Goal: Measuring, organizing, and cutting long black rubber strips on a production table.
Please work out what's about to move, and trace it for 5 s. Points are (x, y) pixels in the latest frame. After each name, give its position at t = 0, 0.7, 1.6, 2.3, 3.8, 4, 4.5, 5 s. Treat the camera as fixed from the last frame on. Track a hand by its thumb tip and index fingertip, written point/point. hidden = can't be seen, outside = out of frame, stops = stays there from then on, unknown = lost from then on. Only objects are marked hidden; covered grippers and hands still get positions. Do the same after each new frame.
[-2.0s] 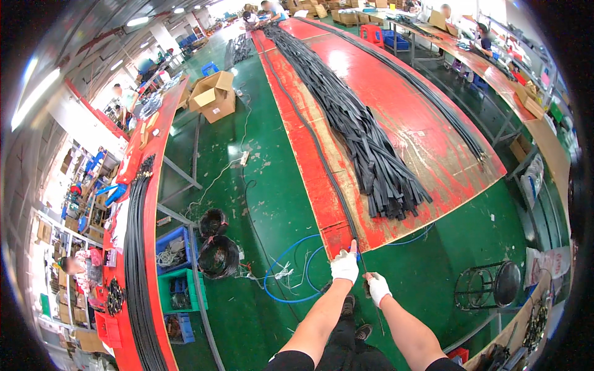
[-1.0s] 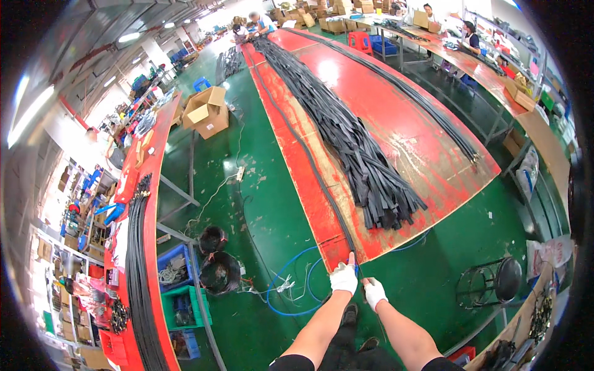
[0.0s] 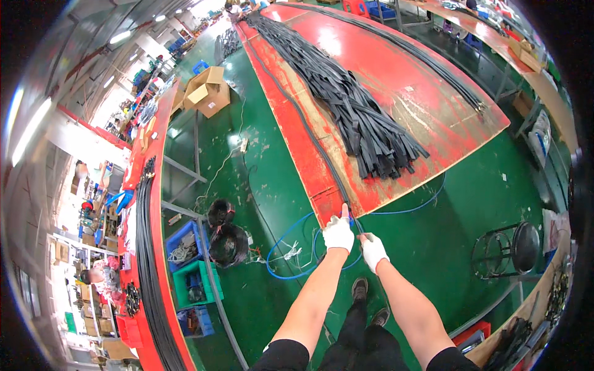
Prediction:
long black rubber sleeve: (295, 104) (296, 109) (297, 115) (312, 123) (302, 119) (299, 115) (311, 122) (299, 117)
thin metal pull wire: (361, 231) (360, 240) (378, 278) (370, 266) (388, 320) (374, 269) (377, 289) (392, 311)
right hand: (361, 236)/(358, 238) (361, 246)/(356, 252) (382, 289)/(377, 292) (374, 278)/(369, 280) (395, 336)/(390, 341) (379, 271)/(372, 278) (382, 305)/(378, 311) (399, 325)/(392, 331)

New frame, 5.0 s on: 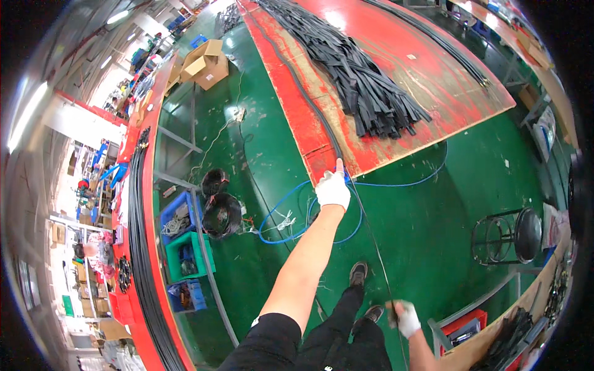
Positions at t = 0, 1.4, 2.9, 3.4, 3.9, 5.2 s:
long black rubber sleeve: (292, 72) (297, 76) (307, 89) (300, 87) (309, 90) (306, 85)
thin metal pull wire: (388, 286) (369, 226) (380, 290) (375, 251) (371, 264) (381, 293)
right hand: (396, 302)/(388, 309) (373, 236)/(370, 245) (387, 317)/(384, 320) (384, 269)/(377, 274) (378, 294)/(375, 291) (392, 342)/(388, 346)

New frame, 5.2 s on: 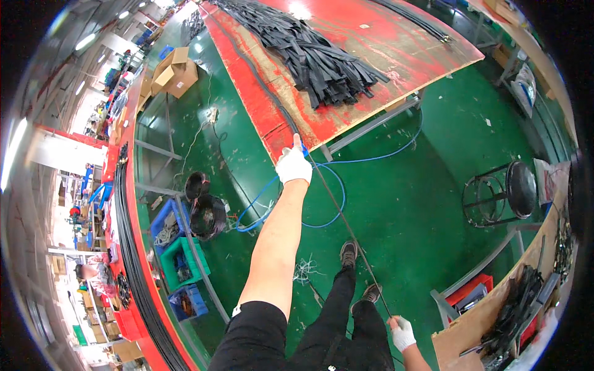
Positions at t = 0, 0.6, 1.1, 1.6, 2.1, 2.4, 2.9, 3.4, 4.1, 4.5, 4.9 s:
long black rubber sleeve: (254, 70) (256, 76) (259, 73) (265, 77) (261, 76) (257, 78) (255, 78) (259, 81) (265, 94) (267, 91) (267, 96)
thin metal pull wire: (369, 269) (338, 201) (366, 258) (346, 202) (347, 228) (362, 264) (344, 217) (355, 255) (361, 258) (348, 223) (359, 258)
blue air gun with hose: (305, 152) (307, 152) (310, 155) (314, 151) (307, 158) (307, 163) (311, 167) (305, 163) (314, 180) (315, 172) (317, 183)
left hand: (297, 158)/(293, 135) (301, 158)/(294, 136) (301, 162)/(297, 138) (306, 157)/(298, 137) (306, 164)/(292, 143) (304, 170)/(293, 148) (308, 177)/(296, 150) (304, 173)/(292, 149) (313, 193)/(299, 164) (314, 186)/(301, 157) (314, 193)/(302, 166)
right hand: (390, 320)/(387, 325) (343, 207)/(339, 212) (382, 294)/(378, 297) (355, 212)/(348, 213) (356, 248)/(351, 242) (384, 309)/(379, 305) (357, 232)/(350, 236) (369, 287)/(366, 291) (380, 294)/(378, 300) (358, 238)/(356, 246) (371, 279)/(369, 291)

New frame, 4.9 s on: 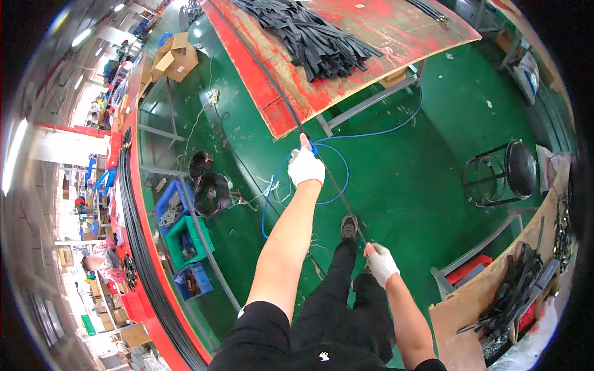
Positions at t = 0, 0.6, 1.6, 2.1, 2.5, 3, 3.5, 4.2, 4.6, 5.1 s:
long black rubber sleeve: (265, 70) (273, 78) (280, 72) (277, 80) (272, 76) (273, 81) (275, 81) (276, 78) (272, 76) (268, 69)
thin metal pull wire: (356, 224) (363, 246) (357, 204) (348, 214) (349, 221) (354, 233) (361, 231) stops
blue air gun with hose: (314, 150) (318, 160) (321, 147) (315, 154) (309, 150) (311, 152) (312, 151) (308, 149) (290, 138) (290, 135)
left hand: (311, 160)/(299, 135) (318, 172)/(306, 143) (320, 161)/(309, 130) (314, 164)/(302, 138) (308, 163)/(297, 133) (310, 165)/(300, 135) (311, 163)/(302, 134) (307, 162)/(301, 130) (296, 148)/(284, 127) (299, 119)/(292, 120)
right hand: (367, 246)/(366, 258) (378, 277)/(377, 288) (366, 223)/(361, 230) (360, 239)/(356, 246) (367, 256)/(363, 263) (372, 271)/(370, 279) (379, 264)/(377, 273) (378, 271)/(377, 280) (379, 273)/(377, 283) (380, 268)/(378, 276)

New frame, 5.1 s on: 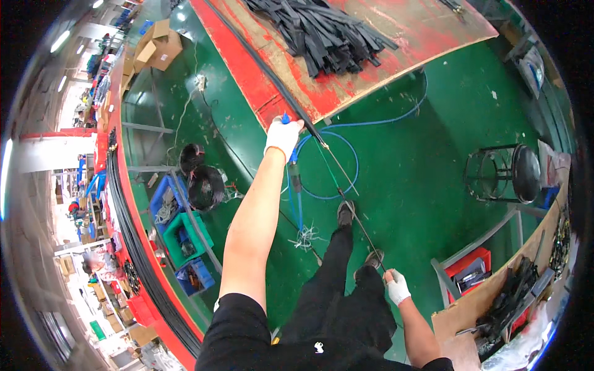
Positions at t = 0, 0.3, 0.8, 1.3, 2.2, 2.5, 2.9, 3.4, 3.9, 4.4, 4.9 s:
long black rubber sleeve: (263, 65) (262, 63) (264, 59) (263, 57) (286, 76) (285, 83) (285, 86) (276, 91) (268, 86) (271, 86) (266, 80)
thin metal pull wire: (367, 237) (357, 235) (352, 218) (341, 188) (363, 190) (351, 192) (346, 203) (337, 220) (337, 220) (337, 220) hidden
blue air gun with hose: (291, 139) (299, 134) (297, 124) (313, 109) (329, 165) (322, 170) stops
left hand: (300, 121)/(292, 121) (309, 126)/(302, 121) (312, 109)/(306, 107) (318, 113)/(310, 112) (335, 146)/(330, 143) (317, 147)/(326, 144) (328, 155)/(326, 148) stops
right hand: (385, 273)/(383, 280) (379, 269)/(373, 277) (366, 242)/(365, 251) (361, 218)/(362, 220) (344, 184)/(349, 189) (343, 187)/(348, 186) (341, 194)/(348, 185) (345, 168)/(343, 173) (341, 171)/(342, 176) (340, 165)/(342, 170) (313, 144)/(322, 149)

